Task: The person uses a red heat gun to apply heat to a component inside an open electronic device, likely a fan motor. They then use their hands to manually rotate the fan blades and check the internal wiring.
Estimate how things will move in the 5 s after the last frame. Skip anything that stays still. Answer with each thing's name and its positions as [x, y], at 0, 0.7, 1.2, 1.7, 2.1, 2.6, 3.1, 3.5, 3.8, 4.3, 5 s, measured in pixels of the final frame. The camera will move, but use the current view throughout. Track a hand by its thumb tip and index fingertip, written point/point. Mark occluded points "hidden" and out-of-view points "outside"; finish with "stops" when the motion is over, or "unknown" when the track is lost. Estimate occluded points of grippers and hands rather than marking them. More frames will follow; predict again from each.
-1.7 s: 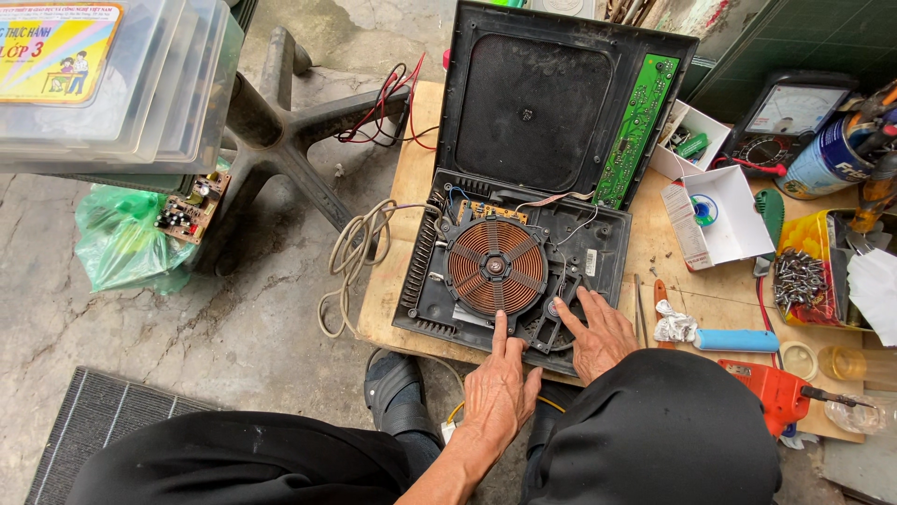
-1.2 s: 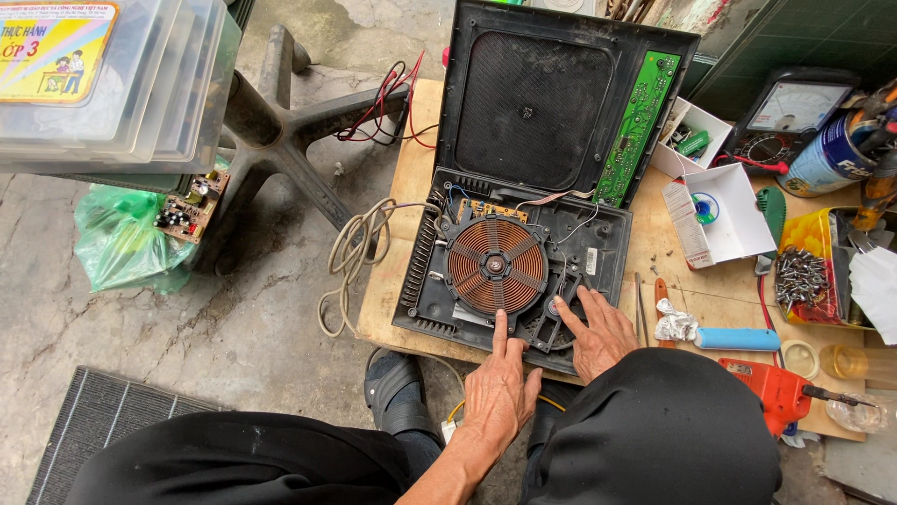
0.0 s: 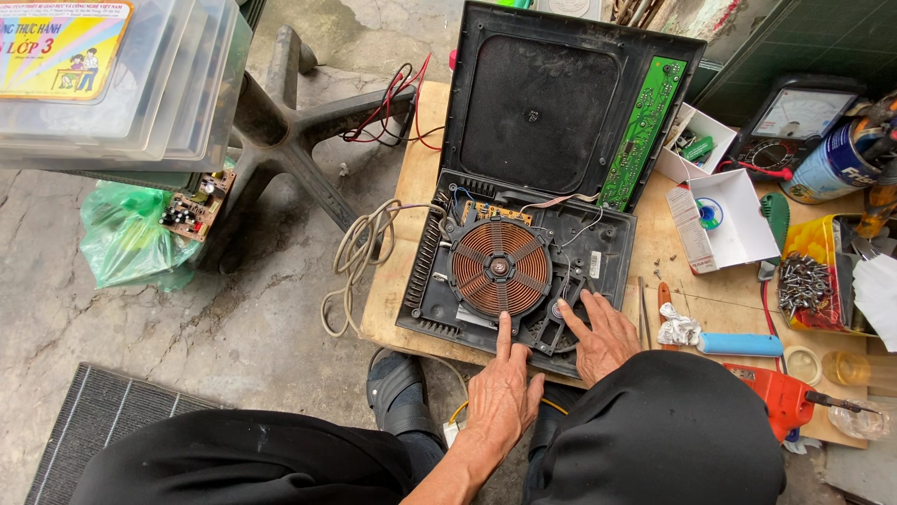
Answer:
left hand: [541, 386]/[525, 373] [541, 387]/[524, 375] [541, 389]/[525, 375] [426, 282]/[408, 270] [409, 289]/[409, 282] [414, 298]/[413, 291] [415, 308]/[419, 304] [421, 314]/[422, 320] [386, 226]/[374, 215] [457, 315]/[461, 305] [472, 347]/[464, 333]
right hand: [585, 350]/[562, 309] [585, 351]/[563, 309] [586, 350]/[562, 309] [557, 373]/[556, 309] [583, 345]/[561, 307] [593, 344]/[566, 306] [595, 348]/[568, 307] [593, 347]/[571, 310] [609, 334]/[594, 306] [593, 353]/[572, 314] [594, 362]/[575, 319]

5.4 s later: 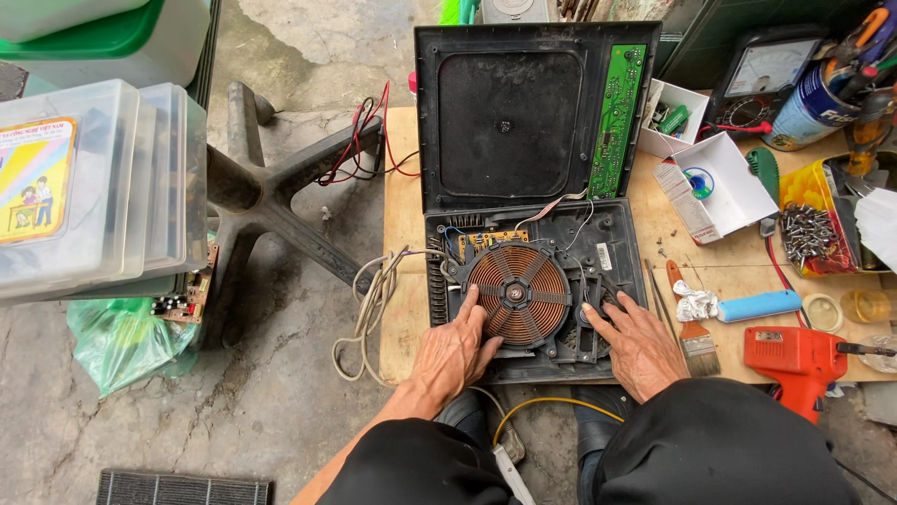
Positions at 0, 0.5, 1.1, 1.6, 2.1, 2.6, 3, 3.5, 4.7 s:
left hand: [498, 348]/[480, 336] [479, 319]/[469, 321] [457, 288]/[455, 273] [497, 291]/[462, 333] [493, 299]/[464, 315] stops
right hand: [597, 362]/[591, 315] [608, 356]/[586, 315] [601, 361]/[586, 319] [613, 353]/[588, 317] [616, 353]/[588, 318] stops

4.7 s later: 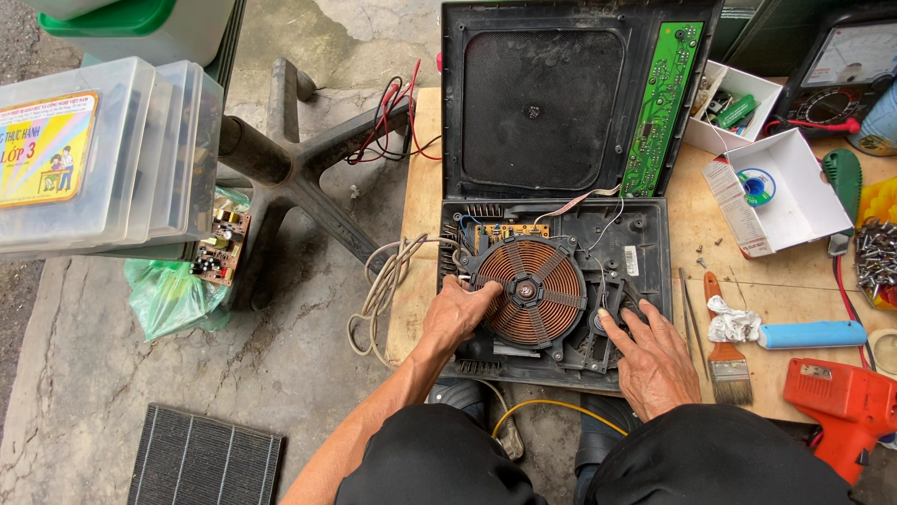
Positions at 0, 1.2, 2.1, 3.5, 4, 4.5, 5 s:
left hand: [498, 289]/[472, 303] [492, 290]/[471, 304] [523, 354]/[494, 338] [528, 361]/[497, 335] [532, 358]/[502, 324] [533, 363]/[502, 327] [533, 371]/[502, 334]

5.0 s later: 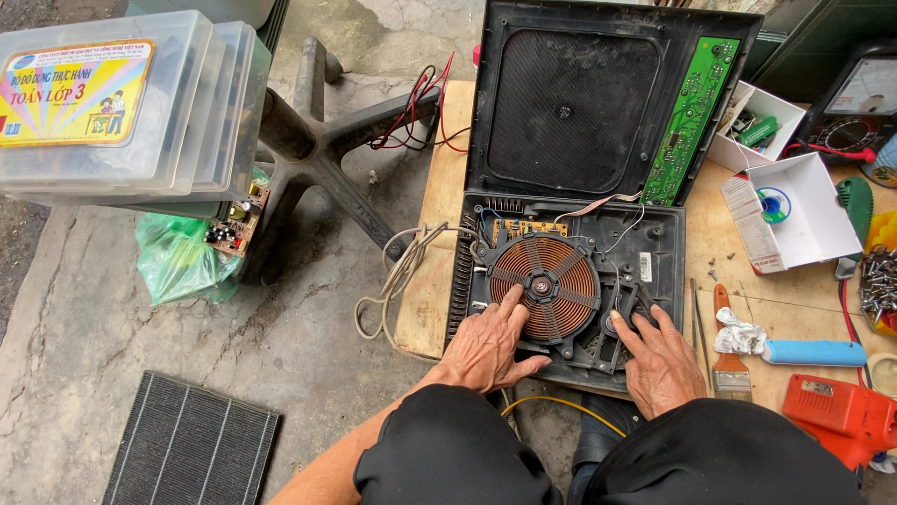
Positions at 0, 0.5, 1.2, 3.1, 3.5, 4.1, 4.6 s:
beige power cord: [397, 272] [397, 272] [397, 272] [397, 272] [409, 262] [393, 288] [404, 290]
left hand: [549, 366]/[520, 328] [551, 356]/[522, 315] [559, 358]/[527, 322] [452, 226]/[448, 201] [463, 235]/[455, 235] stops

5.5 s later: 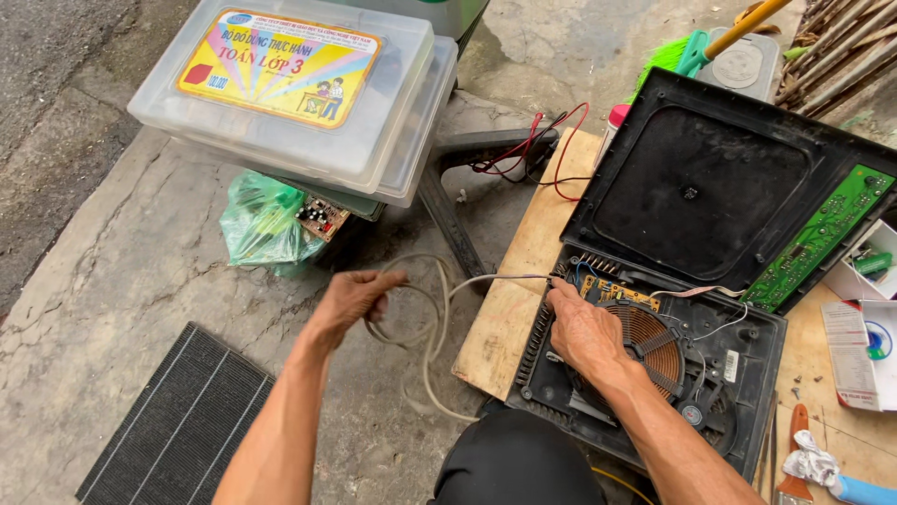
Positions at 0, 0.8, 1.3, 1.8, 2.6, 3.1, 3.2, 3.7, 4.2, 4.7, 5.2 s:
left hand: [404, 281]/[396, 297] [516, 303]/[524, 290] [545, 295]/[547, 284] [523, 342]/[533, 326] [696, 316]/[674, 329] [545, 383]/[552, 360] [558, 374]/[557, 350] [647, 447]/[646, 449] [624, 386]/[600, 339] [641, 404]/[617, 350] [636, 404]/[622, 349]
right hand: [563, 329]/[551, 315] [562, 332]/[556, 325] [658, 365]/[649, 341] outside outside outside outside [872, 457]/[867, 420] outside/[785, 477] outside/[828, 451] [877, 502]/[867, 463]

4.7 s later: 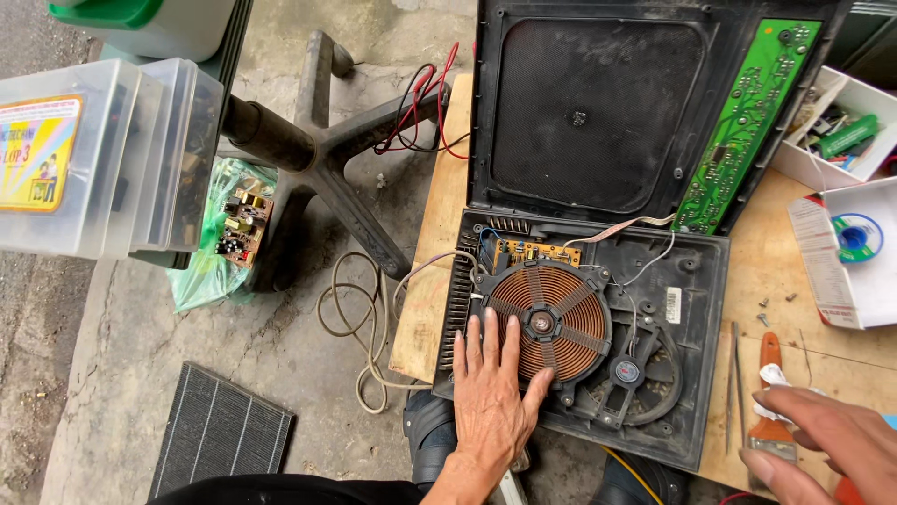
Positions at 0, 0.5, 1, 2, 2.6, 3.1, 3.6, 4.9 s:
left hand: [550, 377]/[515, 324] [547, 377]/[517, 323] [542, 382]/[510, 373] [549, 436]/[521, 423] [559, 454]/[528, 442] [587, 471]/[557, 450] [584, 459]/[556, 439] [558, 391]/[525, 374]
right hand: [754, 469]/[757, 400] [790, 465]/[789, 413] [815, 468]/[828, 421] [775, 446]/[783, 397] [778, 447]/[783, 398] [773, 452]/[779, 411] [770, 455]/[781, 413] [755, 504]/[768, 441]

